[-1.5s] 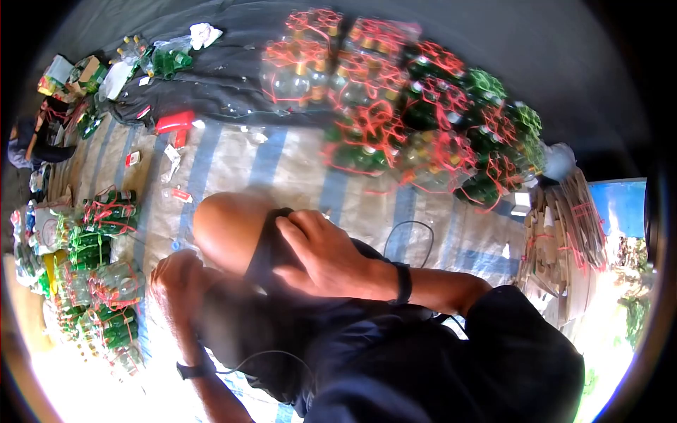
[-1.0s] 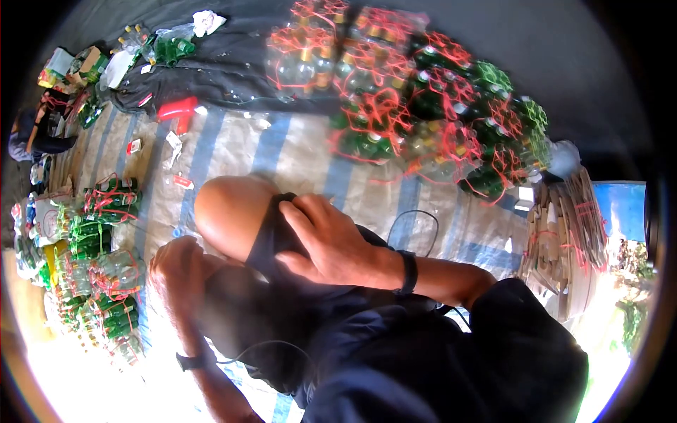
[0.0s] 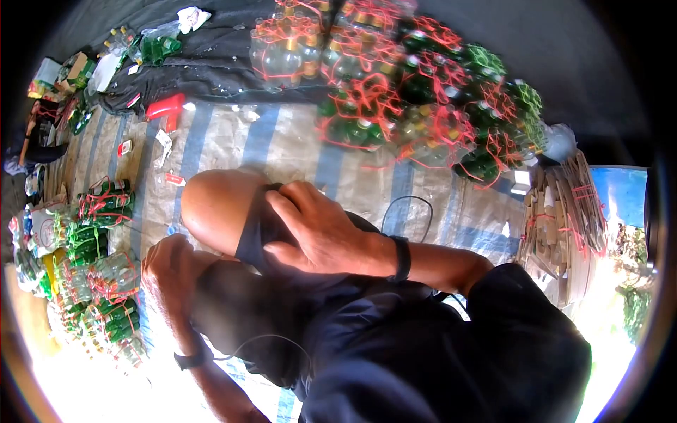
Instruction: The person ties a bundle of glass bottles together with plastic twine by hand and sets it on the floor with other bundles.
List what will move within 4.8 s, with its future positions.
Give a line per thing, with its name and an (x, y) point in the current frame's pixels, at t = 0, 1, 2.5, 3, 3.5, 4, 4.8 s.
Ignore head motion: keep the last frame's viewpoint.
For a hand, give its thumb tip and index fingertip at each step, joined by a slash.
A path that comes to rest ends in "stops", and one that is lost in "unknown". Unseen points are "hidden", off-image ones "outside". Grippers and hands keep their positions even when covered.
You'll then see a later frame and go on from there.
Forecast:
left hand: (183, 247)/(177, 236) (178, 254)/(172, 244) (198, 168)/(197, 161) (195, 169)/(201, 159) stops
right hand: (273, 244)/(272, 191) (420, 120)/(439, 102) (422, 118)/(438, 107) (423, 118)/(440, 106) (421, 118)/(437, 105) (420, 122)/(436, 108) (420, 124)/(432, 105)

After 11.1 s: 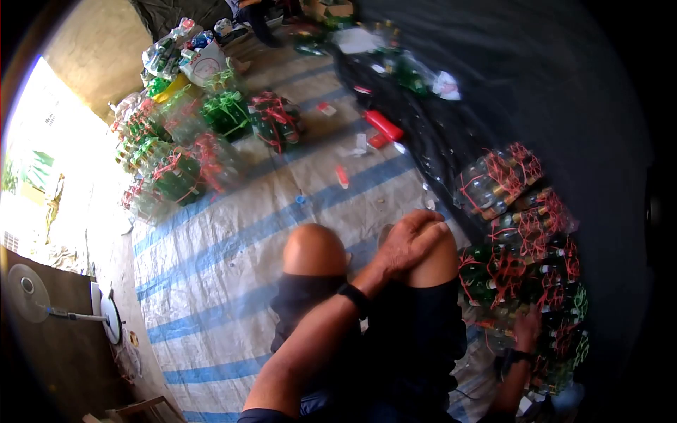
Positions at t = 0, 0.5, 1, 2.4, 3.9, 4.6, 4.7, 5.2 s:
left hand: (441, 224)/(438, 216) (433, 220)/(435, 211) (434, 235)/(437, 212) (438, 240)/(440, 213) stops
right hand: (518, 309)/(532, 302) (433, 240)/(440, 202) (409, 245)/(419, 206) (411, 245)/(427, 207) stops

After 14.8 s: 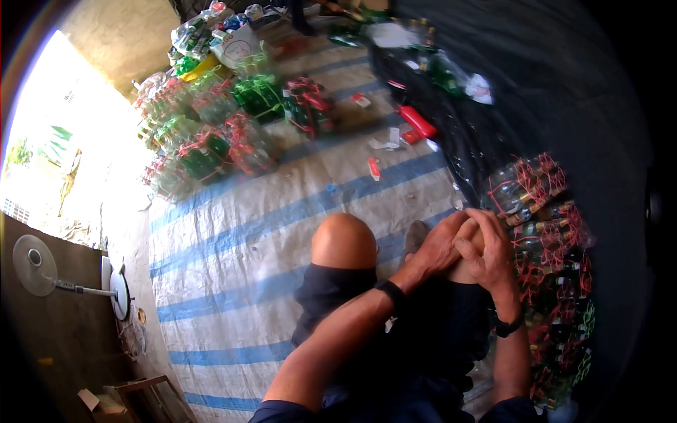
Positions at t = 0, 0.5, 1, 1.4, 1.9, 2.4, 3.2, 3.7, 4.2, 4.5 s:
left hand: (478, 223)/(478, 215) (477, 224)/(479, 214) (476, 223)/(476, 216) (475, 221)/(475, 214) (476, 224)/(475, 214) (477, 229)/(477, 216) (474, 223)/(476, 214) (476, 227)/(476, 215) (457, 239)/(456, 226) (442, 255)/(445, 244)
right hand: (459, 236)/(471, 209) (458, 236)/(471, 208) (458, 236)/(471, 208) (458, 237)/(471, 209) (458, 237)/(470, 209) (457, 238)/(471, 209) (457, 238)/(470, 209) (457, 239)/(469, 210) (466, 237)/(477, 214) (473, 244)/(489, 213)

